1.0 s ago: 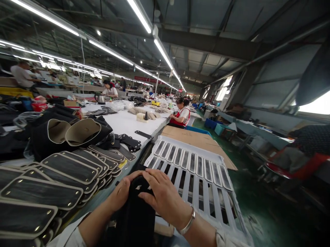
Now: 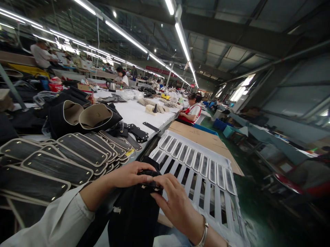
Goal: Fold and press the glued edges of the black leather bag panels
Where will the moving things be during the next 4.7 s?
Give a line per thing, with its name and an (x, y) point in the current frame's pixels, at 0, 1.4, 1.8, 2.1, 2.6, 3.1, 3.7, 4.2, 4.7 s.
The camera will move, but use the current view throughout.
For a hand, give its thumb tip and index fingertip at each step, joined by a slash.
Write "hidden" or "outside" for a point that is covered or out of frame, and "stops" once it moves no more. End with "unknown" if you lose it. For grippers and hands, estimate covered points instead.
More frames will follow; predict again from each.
black leather base panel with studs: (141, 216) outside (159, 241) (148, 206) (145, 203) (146, 201) (148, 199) (149, 200) (149, 205)
black leather bag body: (123, 216) (132, 215) (137, 215) (129, 210) (123, 210) (127, 207) (133, 200) (133, 201) (134, 204)
left hand: (151, 179)/(157, 174) (149, 184)/(156, 167) (149, 177)/(155, 168) (139, 165)/(155, 167) (149, 181)/(154, 166) (151, 172)/(155, 168) (149, 172)/(151, 168) (151, 173)/(152, 168) (152, 174)/(152, 170)
right hand: (153, 194)/(151, 186) outside (160, 243)/(153, 237) (159, 187)/(158, 182) (157, 180)/(160, 182) (157, 179)/(161, 183) (161, 175)/(163, 184) (161, 175)/(165, 177) (160, 174)/(159, 176)

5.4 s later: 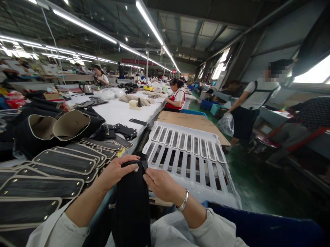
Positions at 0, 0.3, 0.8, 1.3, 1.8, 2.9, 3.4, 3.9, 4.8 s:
black leather base panel with studs: (134, 206) (132, 209) (130, 230) (129, 235) (130, 229) (131, 223) (129, 219) (131, 219) (132, 213)
black leather bag body: (114, 213) (112, 218) outside outside (106, 246) (110, 224) (111, 211) (117, 214) (116, 209)
left hand: (138, 165)/(141, 161) (138, 167)/(141, 160) (136, 176)/(137, 170) (136, 176)/(135, 171) (136, 175)/(136, 170) (123, 210)/(116, 217) (129, 210)/(137, 210) (131, 211)/(132, 217) (132, 219)/(131, 229)
right hand: (145, 177)/(147, 182) (144, 181)/(146, 186) (135, 193)/(141, 194) (130, 186)/(141, 192) (132, 203)/(143, 205) (138, 200)/(151, 208) (137, 194)/(148, 205) (134, 212)/(139, 217) (135, 221)/(134, 224)

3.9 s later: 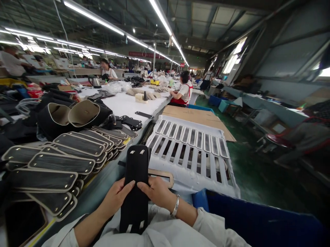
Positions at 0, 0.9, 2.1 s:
black leather bag body: (125, 184) (124, 181) (120, 192)
left hand: (136, 182)/(137, 188) (137, 188)/(135, 197) unknown
right hand: (139, 183)/(143, 190) (139, 190)/(138, 194) (140, 170)/(144, 176)

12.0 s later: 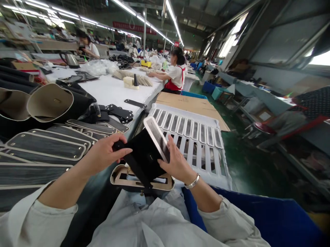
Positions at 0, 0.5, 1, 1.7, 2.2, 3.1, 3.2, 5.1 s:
black bag shell with beige trim: (142, 180) (140, 184) (141, 185) (139, 185) (141, 184) (141, 185) (140, 184) (145, 187)
black lining insert with white-rimmed base: (148, 151) (144, 157) (137, 171) (135, 179) (137, 178) (140, 177) stops
left hand: (130, 150)/(125, 146) (122, 167)/(122, 165) (118, 175)/(117, 168) (113, 177)/(115, 169) (113, 174)/(116, 164) (133, 162)/(133, 165) (134, 157)/(133, 161) (108, 177)/(110, 178)
right hand: (159, 162)/(169, 136) (158, 170)/(157, 147) (152, 177)/(141, 169) (146, 193)/(138, 178) (145, 190)/(136, 176) (147, 190)/(138, 176) stops

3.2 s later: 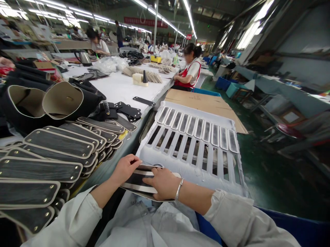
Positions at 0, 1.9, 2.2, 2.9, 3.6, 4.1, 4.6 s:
left hand: (141, 161)/(140, 164) (114, 180)/(116, 180) (94, 191)/(100, 195) (146, 148)/(147, 150) (137, 157)/(140, 154) (125, 168)/(128, 167) (146, 207)/(156, 183)
right hand: (152, 197)/(144, 180) (154, 196)/(143, 180) (153, 195)/(142, 180) (148, 182)/(144, 177) (150, 183)/(145, 176) (153, 194)/(145, 178) (176, 176)/(172, 170)

